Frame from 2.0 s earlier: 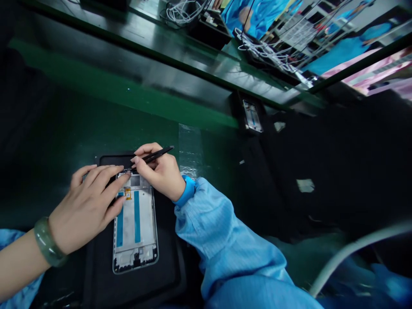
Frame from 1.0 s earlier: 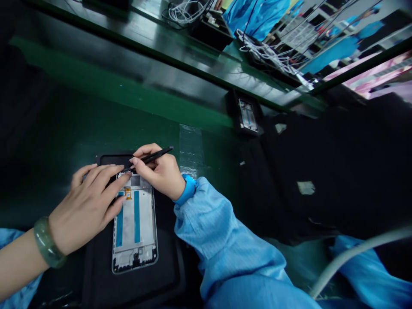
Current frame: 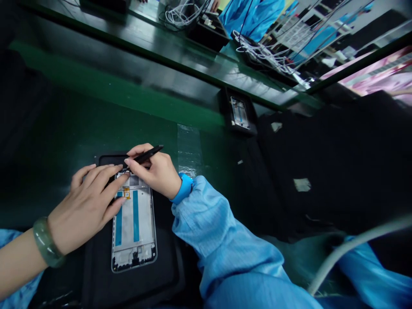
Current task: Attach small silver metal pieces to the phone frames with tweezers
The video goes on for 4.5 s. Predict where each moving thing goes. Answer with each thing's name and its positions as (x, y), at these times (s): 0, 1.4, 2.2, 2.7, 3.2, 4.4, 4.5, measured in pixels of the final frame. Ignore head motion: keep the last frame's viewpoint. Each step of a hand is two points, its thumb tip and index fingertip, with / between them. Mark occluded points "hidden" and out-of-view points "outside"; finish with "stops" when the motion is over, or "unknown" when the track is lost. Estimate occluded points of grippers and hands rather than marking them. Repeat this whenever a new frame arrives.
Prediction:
black tweezers: (143, 157) (192, 95) hidden hidden (239, 186) (221, 191) (221, 190)
black tray with phone frame and tape patch: (239, 112) (239, 112) (205, 92) (140, 208) (136, 235) (139, 227) (139, 227)
left hand: (122, 196)/(128, 175) (110, 185)/(112, 163) (116, 98)/(110, 87) (122, 138)/(122, 129) (141, 182)/(147, 161) (195, 225)/(193, 205) (195, 225)/(194, 205)
right hand: (126, 160)/(126, 156) (191, 105)/(196, 104) (210, 115)/(203, 101) (97, 296)/(96, 274) (228, 178)/(223, 179) (206, 187)/(209, 189) (208, 185)/(210, 189)

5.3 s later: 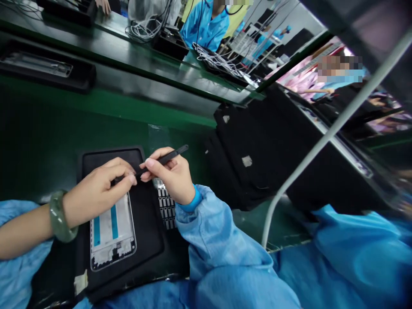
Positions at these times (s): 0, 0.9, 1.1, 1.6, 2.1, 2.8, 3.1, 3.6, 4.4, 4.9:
black tweezers: (162, 160) (128, 158) (128, 159) (129, 159) (128, 160) (127, 161) (133, 156) (128, 153) (123, 157) (120, 158)
small silver metal piece: (136, 176) (104, 175) stops
left hand: (137, 176)/(134, 186) (95, 200)/(99, 184) (96, 200)/(100, 184) (96, 199)/(100, 183) (96, 198)/(100, 183) (96, 195)/(105, 180) (93, 193)/(105, 180) (97, 194)/(106, 177) stops
right hand: (146, 160)/(150, 160) (107, 160)/(116, 165) (107, 160)/(116, 165) (108, 161)/(115, 164) (107, 161)/(115, 165) (108, 163)/(114, 166) (113, 155)/(121, 158) (108, 158)/(113, 151) (106, 161)/(106, 155) (103, 165)/(99, 157)

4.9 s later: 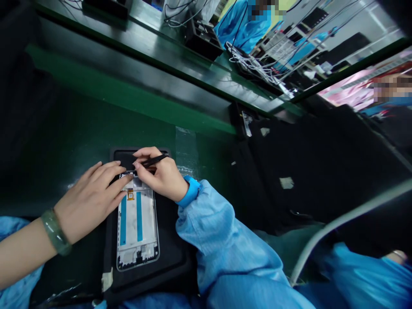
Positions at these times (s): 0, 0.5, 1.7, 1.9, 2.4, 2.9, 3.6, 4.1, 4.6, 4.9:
black tweezers: (151, 161) (157, 159) (155, 161) (155, 161) (150, 159) (151, 167) (148, 142) hidden hidden hidden
black tray with phone frame and tape patch: (144, 222) (144, 222) (144, 222) (144, 222) (144, 222) (144, 222) (144, 217) (116, 55) stops
black tray with phone frame: (245, 122) (245, 122) (245, 122) (245, 122) (245, 122) (245, 122) (245, 122) (240, 109) (238, 101) (204, 94)
left hand: (124, 192)/(131, 176) (127, 199)/(132, 177) (126, 198)/(133, 177) (127, 198)/(133, 177) (126, 197)/(131, 177) (126, 198)/(131, 177) (122, 189)/(128, 168) (108, 162)/(111, 148) (125, 106)/(120, 96) (124, 109)/(120, 100)
right hand: (135, 166)/(131, 157) (139, 163)/(141, 155) (136, 166)/(135, 160) (135, 166)/(135, 160) (136, 161)/(138, 160) (135, 167)/(134, 167) (152, 145)/(155, 142) unknown

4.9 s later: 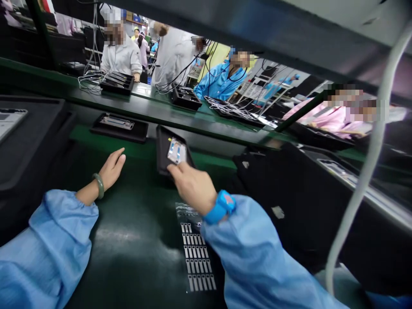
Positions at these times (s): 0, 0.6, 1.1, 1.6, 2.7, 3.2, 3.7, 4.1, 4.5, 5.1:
black tweezers: hidden (223, 245) (213, 228) (211, 229) (177, 212) (159, 196) (146, 199) (139, 200) stops
black tray with phone frame: (174, 153) (136, 269) stops
small silver metal piece: hidden hidden (188, 232) (188, 232) (150, 236) (137, 206) (128, 217) (126, 221) stops
left hand: (127, 159)/(124, 151) (115, 199)/(115, 186) (182, 255)/(185, 234) (184, 254)/(187, 242) (148, 238)/(138, 244) (128, 242)/(131, 221) (117, 251)/(120, 234) (118, 251)/(122, 233) (118, 250)/(122, 233) (117, 249)/(128, 228)
right hand: (175, 176)/(170, 171) (223, 226)/(205, 249) (203, 223)/(204, 224) (198, 225)/(199, 227) (164, 213)/(163, 207) (150, 195)/(151, 190) (132, 204)/(137, 195) (128, 209)/(128, 200) (127, 210)/(128, 203) (126, 211)/(127, 204)

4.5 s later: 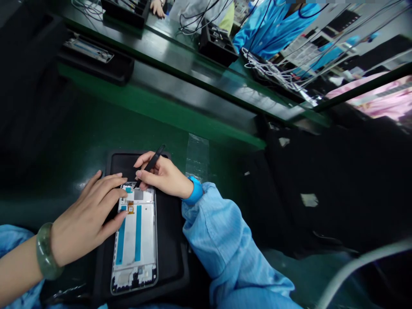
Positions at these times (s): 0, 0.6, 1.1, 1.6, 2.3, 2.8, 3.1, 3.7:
black tweezers: (150, 166) (151, 164) (170, 158) (161, 168) (156, 174) (158, 175) (156, 175) (151, 174)
left hand: (124, 211)/(128, 195) (123, 210)/(136, 192) (126, 211)/(133, 192) (125, 211)/(136, 187) stops
right hand: (136, 174)/(137, 166) (135, 175)/(135, 167) (155, 157)/(159, 151) (142, 174)/(145, 164) (140, 180)/(139, 169) (140, 179)/(139, 170) (138, 179)/(137, 171) (135, 179)/(135, 170)

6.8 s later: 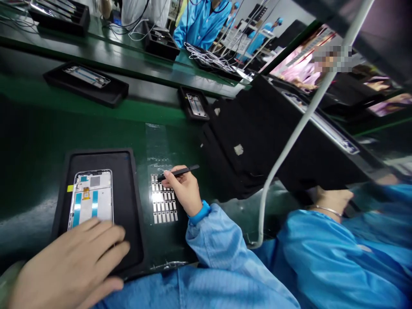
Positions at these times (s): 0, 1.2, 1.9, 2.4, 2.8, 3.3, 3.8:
black tweezers: (177, 173) (176, 168) (133, 161) (110, 150) (107, 154) (107, 155) (113, 149)
small silver metal piece: (158, 179) (158, 179) (113, 189) (89, 167) (91, 172) stops
left hand: (124, 272)/(131, 247) (158, 225)/(160, 204) (112, 188)/(105, 201) (82, 198)/(87, 175) (84, 199)/(89, 178) (83, 198)/(88, 180) (82, 192)/(92, 179)
right hand: (165, 170)/(171, 173) (163, 168)/(167, 170) (112, 176)/(121, 168) (91, 152)/(102, 153) (87, 158)/(101, 157) (87, 160)/(100, 159) (93, 154)/(103, 154)

